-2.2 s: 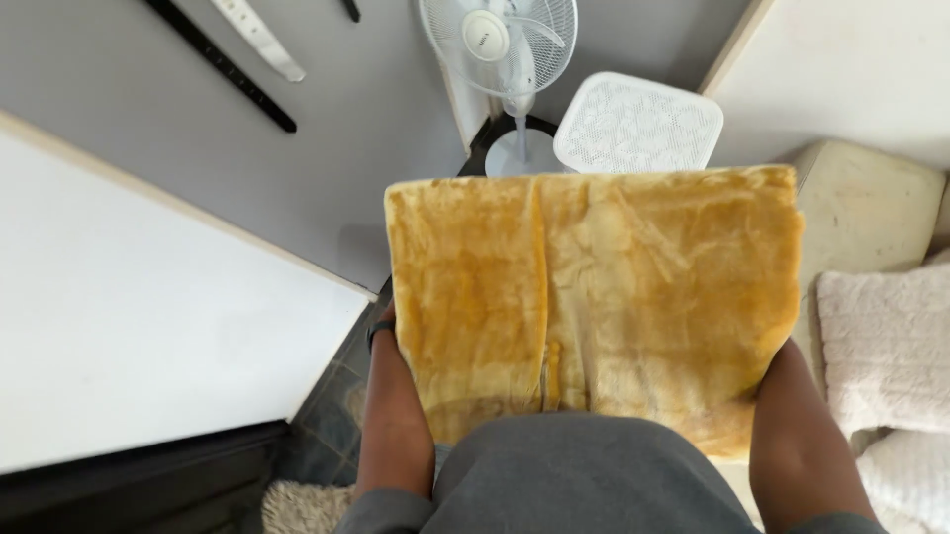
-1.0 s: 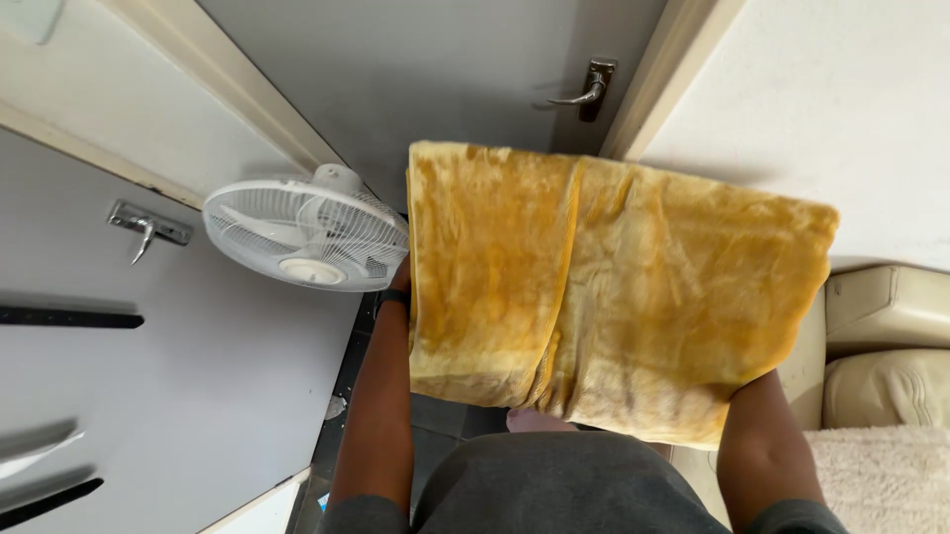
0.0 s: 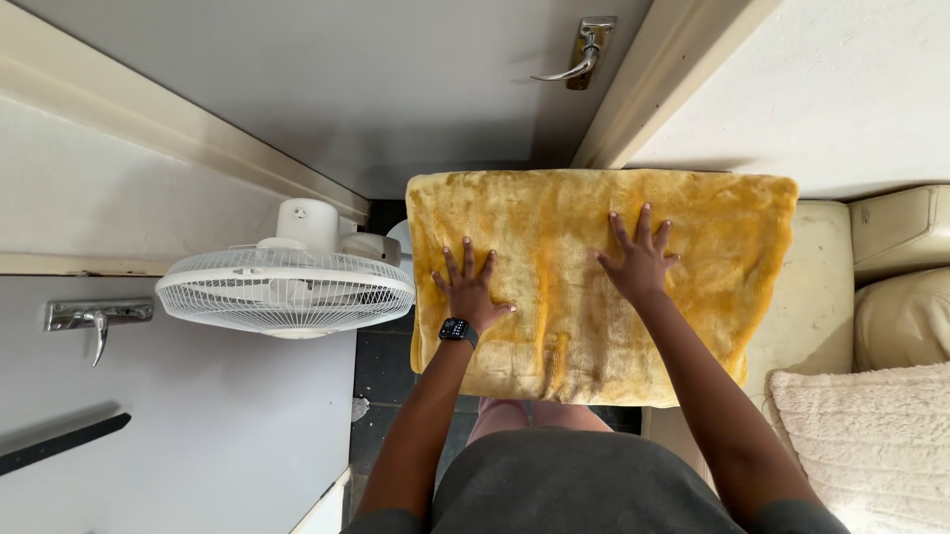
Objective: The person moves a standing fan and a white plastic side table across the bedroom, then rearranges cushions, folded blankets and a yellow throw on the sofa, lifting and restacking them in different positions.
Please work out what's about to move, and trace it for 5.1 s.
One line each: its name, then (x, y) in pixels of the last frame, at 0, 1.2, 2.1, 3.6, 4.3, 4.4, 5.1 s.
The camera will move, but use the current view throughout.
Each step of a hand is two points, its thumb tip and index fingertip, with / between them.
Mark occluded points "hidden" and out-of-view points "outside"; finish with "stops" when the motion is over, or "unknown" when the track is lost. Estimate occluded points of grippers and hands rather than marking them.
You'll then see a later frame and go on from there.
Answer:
left hand: (515, 311)/(494, 251) (516, 326)/(501, 266) (547, 512)/(574, 465) outside outside outside outside
right hand: (593, 258)/(614, 216) (576, 333)/(596, 284) outside outside outside outside outside

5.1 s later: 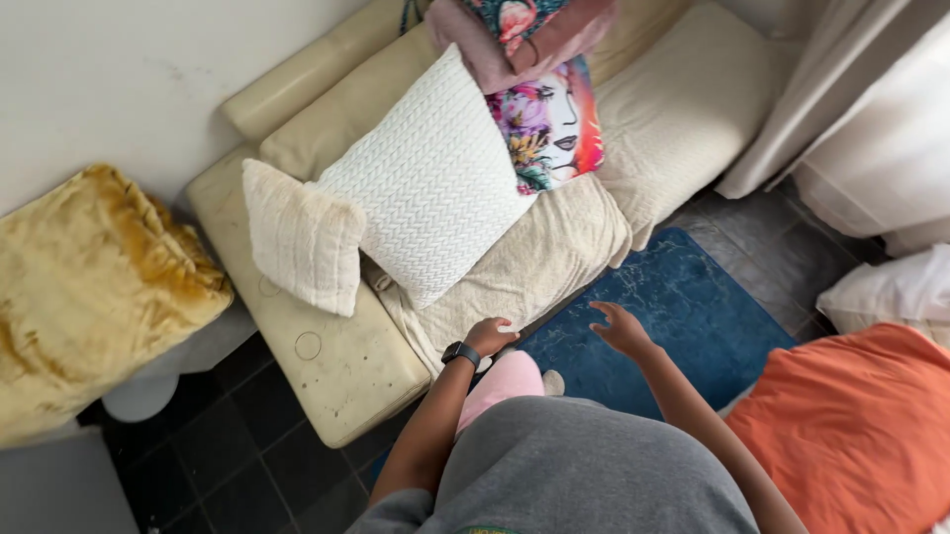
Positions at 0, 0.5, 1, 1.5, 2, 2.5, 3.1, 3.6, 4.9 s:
stack of folded pink blankets: (527, 52) (527, 52) (527, 52) (527, 52) (527, 52) (527, 52) (527, 52) (527, 52) (511, 24)
flamingo print cushion: (512, 18) (512, 18) (512, 18) (512, 18) outside outside outside (355, 125) (347, 98)
left hand: (517, 336)/(508, 324) (512, 280)/(502, 273) (498, 239)/(490, 236) (504, 166)/(495, 167) (497, 69)/(500, 84) (476, 53)/(488, 63) (378, 69)/(380, 74) (362, 186)/(365, 190) (509, 56)/(506, 15)
right hand: (592, 327)/(592, 303) (578, 276)/(578, 256) (554, 233)/(553, 217) (535, 150)/(536, 142) (547, 38)/(545, 51) outside (452, 14)/(447, 8) (421, 151)/(420, 159) (548, 44)/(528, 50)

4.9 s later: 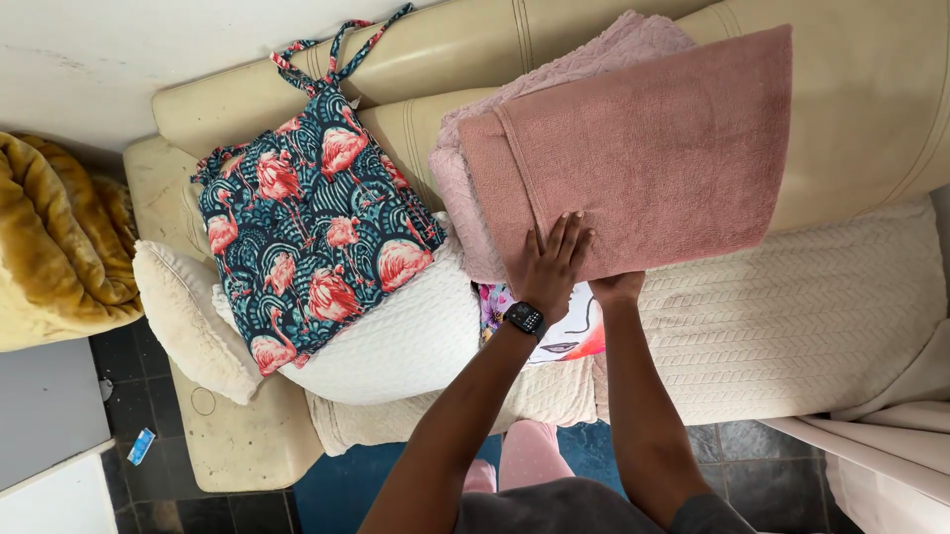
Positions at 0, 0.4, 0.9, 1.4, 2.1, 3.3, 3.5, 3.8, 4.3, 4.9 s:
stack of folded pink blankets: (616, 160) (631, 152) (634, 142) (630, 139) (349, 255) outside outside outside outside outside
left hand: (564, 278)/(589, 225) (569, 253)/(577, 188) (574, 250)/(586, 191) (581, 249)/(608, 181) (334, 417)/(304, 395) outside outside outside outside outside
right hand: (643, 239)/(615, 220) (654, 244)/(617, 223) (629, 198)/(589, 181) (622, 184)/(582, 172) (391, 270)/(348, 282) outside outside outside outside outside

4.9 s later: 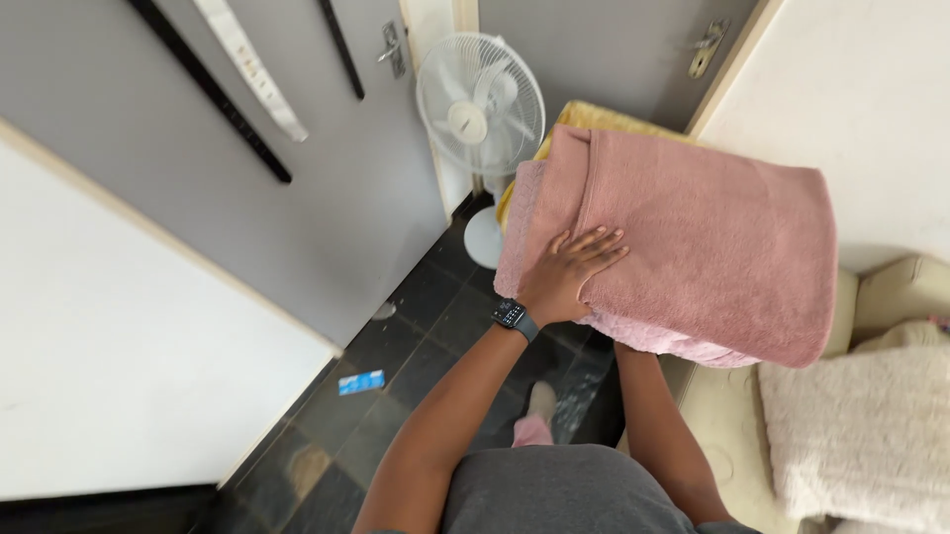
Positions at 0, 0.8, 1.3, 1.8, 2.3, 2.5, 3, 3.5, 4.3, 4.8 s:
stack of folded pink blankets: (671, 242) (713, 134) (638, 192) (607, 168) stops
left hand: (583, 304)/(628, 247) (647, 181)/(685, 109) (588, 184)/(632, 169) (605, 189)/(616, 130) (607, 196)/(620, 148) (611, 196)/(626, 146) (604, 190)/(619, 139) (608, 357)/(641, 326) outside outside
right hand: (658, 267)/(634, 258) (704, 151)/(683, 147) (645, 190)/(625, 192) (618, 197)/(628, 202) (607, 189)/(624, 170) (612, 186)/(631, 168) (621, 230)/(651, 213) (614, 414)/(658, 417) outside outside

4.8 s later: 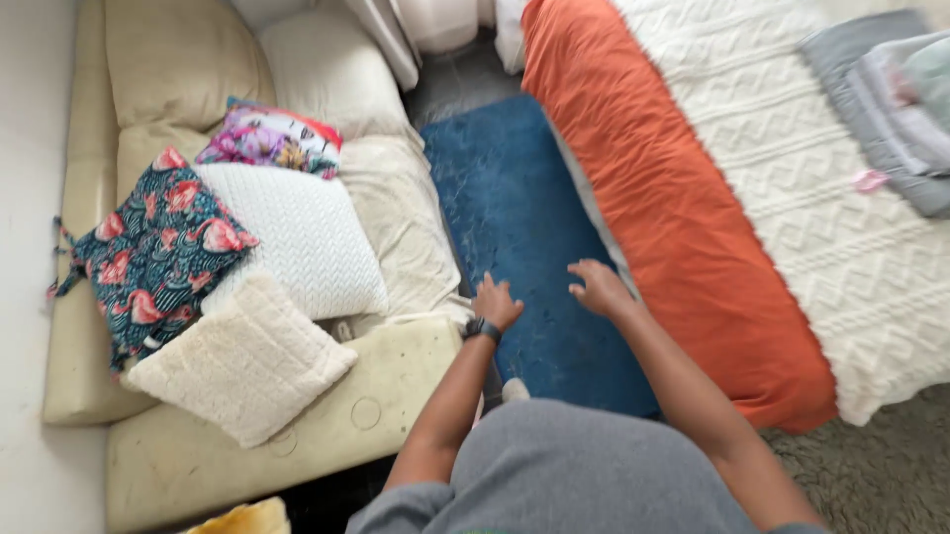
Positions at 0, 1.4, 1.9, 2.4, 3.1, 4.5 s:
flamingo print cushion: (156, 255) (156, 255) (156, 255) (156, 255) (168, 136) (177, 107)
left hand: (520, 303)/(506, 284) (407, 120)/(394, 124) (339, 111)/(328, 119) (279, 112)/(257, 126) (239, 138)/(226, 159) (229, 129)/(247, 143)
right hand: (570, 291)/(571, 270) (418, 87)/(407, 85) (342, 83)/(336, 85) (256, 102)/(264, 111) (213, 128)/(228, 142) (233, 94)/(245, 100)

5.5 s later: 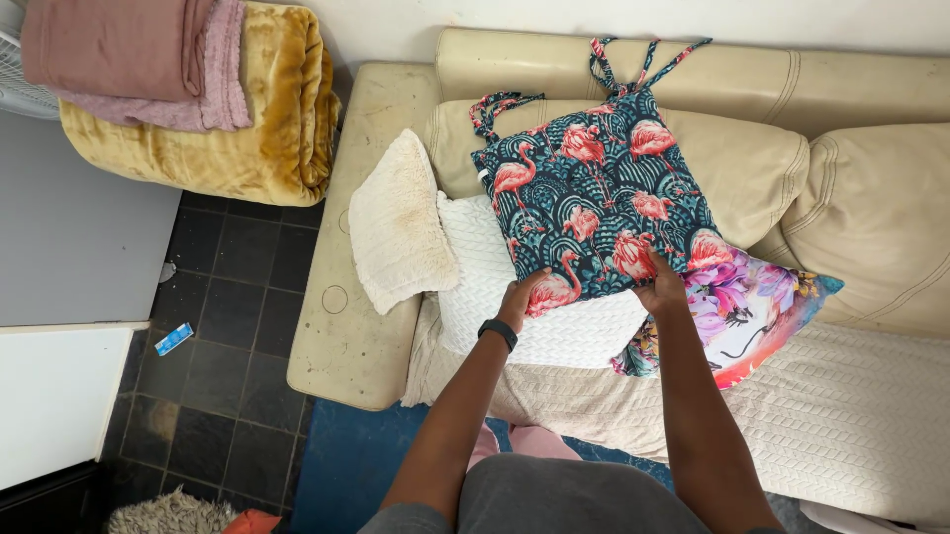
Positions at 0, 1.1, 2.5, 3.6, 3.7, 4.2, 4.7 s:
flamingo print cushion: (597, 205) (600, 190) (446, 274) (208, 406) (198, 386) (111, 285) (50, 207)
left hand: (546, 273)/(547, 279) (555, 255)/(554, 250) (371, 359)/(365, 306) (167, 440)/(165, 415) (157, 420)/(161, 399) (85, 313)/(91, 299) (34, 223)/(45, 205)
right hand: (652, 248)/(644, 245) (631, 270)/(620, 264) (552, 232)/(513, 223) (361, 340)/(363, 329) (347, 327)/(350, 311) (252, 253)/(261, 238) (195, 197)/(208, 174)

